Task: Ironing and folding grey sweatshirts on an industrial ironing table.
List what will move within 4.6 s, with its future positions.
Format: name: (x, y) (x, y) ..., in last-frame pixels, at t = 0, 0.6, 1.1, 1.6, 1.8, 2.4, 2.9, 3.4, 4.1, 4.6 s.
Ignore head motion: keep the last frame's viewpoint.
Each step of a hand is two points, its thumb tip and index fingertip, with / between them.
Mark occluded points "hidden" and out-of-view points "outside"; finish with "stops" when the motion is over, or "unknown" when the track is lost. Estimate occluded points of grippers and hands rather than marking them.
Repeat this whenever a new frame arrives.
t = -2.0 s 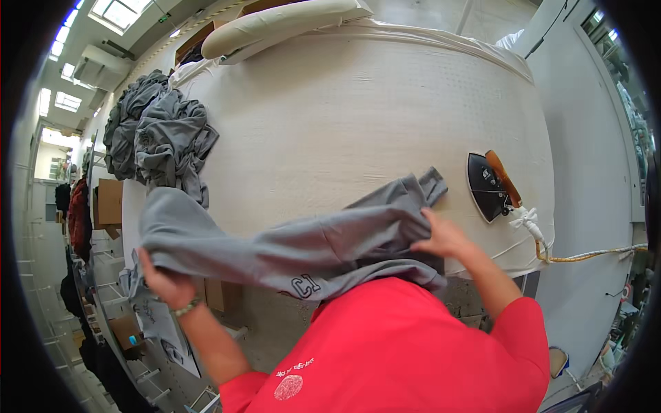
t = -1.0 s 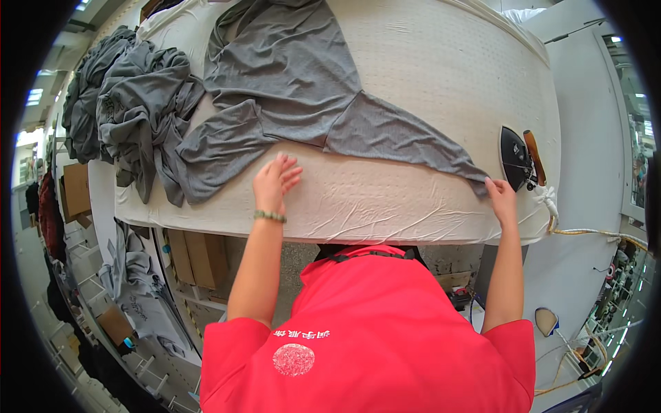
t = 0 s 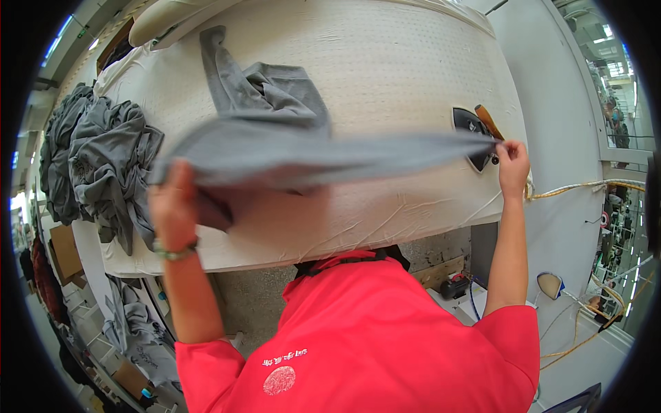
grey sweatshirt: (263, 139) (232, 158) (227, 158) (229, 157) (232, 165) (218, 149) (223, 166) (219, 166) (243, 176) (251, 182)
left hand: (175, 170)/(181, 161) (234, 221)/(237, 222) (233, 209)/(235, 215) (240, 226)/(231, 216) (255, 230)/(240, 223) (266, 141)/(271, 128) (164, 196)/(163, 202) (280, 162)/(284, 151) (318, 190)/(322, 172) (378, 183)/(376, 161)
right hand: (499, 144)/(504, 144) (437, 182)/(441, 176) (430, 183)/(432, 173) (462, 161)/(457, 142) (443, 179)/(442, 165) (345, 216)/(341, 193) (290, 198)/(280, 174) (296, 237)/(280, 219) (447, 172)/(453, 164) (445, 179)/(440, 157)

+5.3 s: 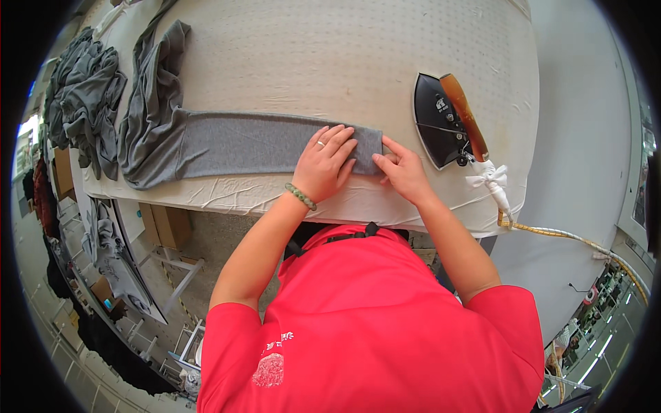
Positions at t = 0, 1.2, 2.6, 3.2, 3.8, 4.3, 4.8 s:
grey sweatshirt: (170, 129) (166, 134) (161, 135) (157, 138) (165, 135) (177, 129) (147, 116)
black steam iron with wooden handle: (445, 120) (439, 122) (297, 126) (208, 127) (243, 140) (337, 148) (460, 115)
left hand: (351, 161)/(354, 140) (379, 171)/(380, 133) (231, 129)/(220, 111) (188, 201)/(182, 192) (149, 172)/(154, 172) (145, 187)/(154, 180) (96, 123)/(110, 105)
right hand: (374, 158)/(381, 136) (459, 125)/(471, 104) (295, 123)/(306, 110) (206, 134)/(212, 116) (236, 145)/(244, 129) (341, 145)/(355, 126) (477, 84)/(495, 75)

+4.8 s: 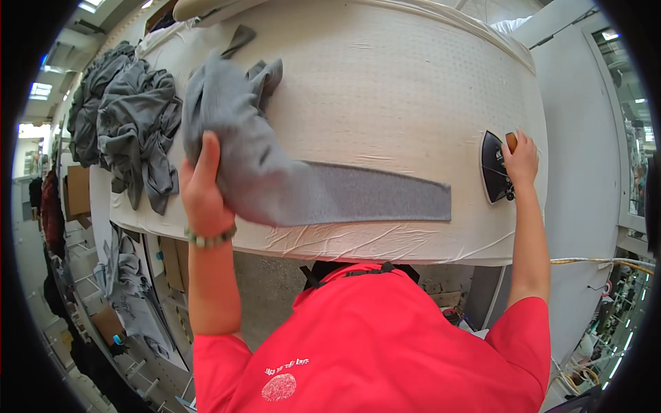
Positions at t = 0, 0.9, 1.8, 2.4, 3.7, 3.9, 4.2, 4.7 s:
grey sweatshirt: (253, 150) (249, 177) (241, 175) (236, 180) (263, 151) (247, 145) (245, 153) (246, 154)
left hand: (195, 139)/(206, 126) (89, 249)/(94, 241) (267, 140)/(273, 129) (264, 147)/(269, 145) (287, 94)/(275, 94) (293, 164)/(299, 158) (277, 181)/(290, 170) (278, 182)/(290, 176)
right hand: (508, 140)/(521, 132) (459, 94)/(449, 92) (426, 209)/(432, 205) (419, 207)/(424, 206) (448, 193)/(454, 191) (447, 193)/(448, 192) (447, 194)/(448, 190) (451, 193)/(452, 189)

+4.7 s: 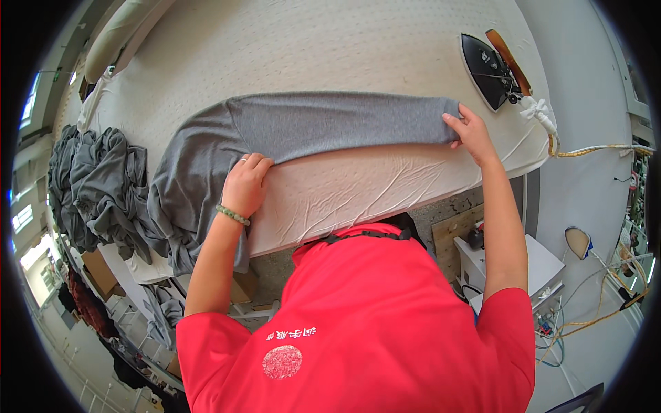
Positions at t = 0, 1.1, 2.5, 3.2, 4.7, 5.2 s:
grey sweatshirt: (217, 165) (216, 167) (237, 170) (234, 184) stops
black steam iron with wooden handle: (491, 70) (491, 70) (491, 70) (491, 70) (451, 103) (451, 134)
left hand: (262, 174)/(271, 164) (310, 169)/(314, 148) (413, 158)/(412, 131) (439, 154)/(441, 136) (443, 152)/(446, 136) (408, 148)/(410, 137)
right hand: (448, 115)/(447, 109) (407, 145)/(409, 120) (440, 115)/(442, 94) (445, 104)/(444, 88) (458, 91)/(461, 79) (454, 131)/(462, 118)

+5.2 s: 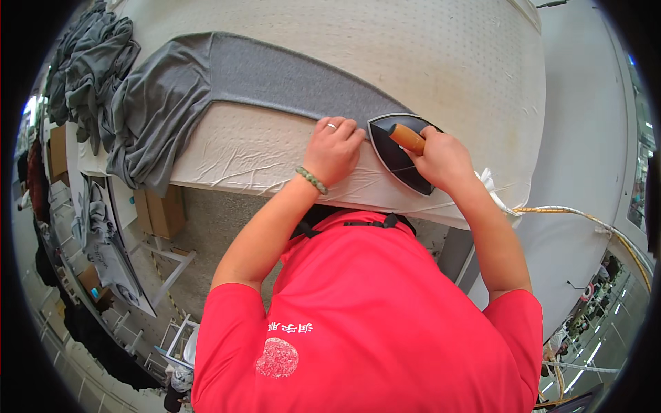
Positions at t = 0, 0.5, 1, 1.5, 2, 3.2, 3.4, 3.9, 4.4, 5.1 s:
grey sweatshirt: (181, 98) (176, 92) (166, 90) (178, 96) (187, 93) (260, 105) (259, 98) (244, 99) (158, 125) (209, 139)
black steam iron with wooden handle: (406, 150) (340, 130) (257, 110) (232, 59) (444, 104) (468, 106) stops
left hand: (355, 144)/(361, 134) (255, 113)/(258, 106) (202, 112)/(206, 102) (121, 91)/(117, 87) (121, 94)/(121, 93) (176, 157)/(166, 156) (175, 159)/(167, 159) (193, 155)/(190, 154) (80, 197)/(71, 193) (142, 228)/(140, 224)
right hand: (410, 148)/(426, 141) (339, 131)/(358, 119) (255, 117)/(271, 100) (231, 55)/(250, 50) (453, 91)/(464, 96) (320, 192)/(323, 184) (322, 182)/(324, 175) (362, 137)/(364, 131) (380, 140)/(373, 124) (300, 133)/(303, 128)

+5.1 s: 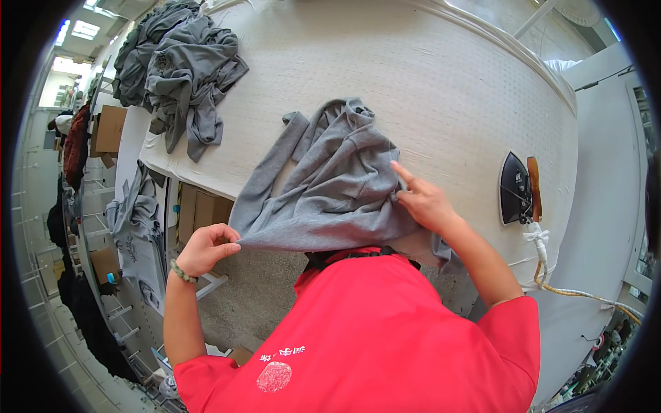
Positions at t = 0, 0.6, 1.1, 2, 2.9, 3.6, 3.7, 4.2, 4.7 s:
grey sweatshirt: (330, 186) outside outside (432, 77) (383, 110) (385, 130) (389, 126) (390, 132) (395, 118)
left hand: (237, 245)/(234, 241) (176, 21)/(180, 17) unknown

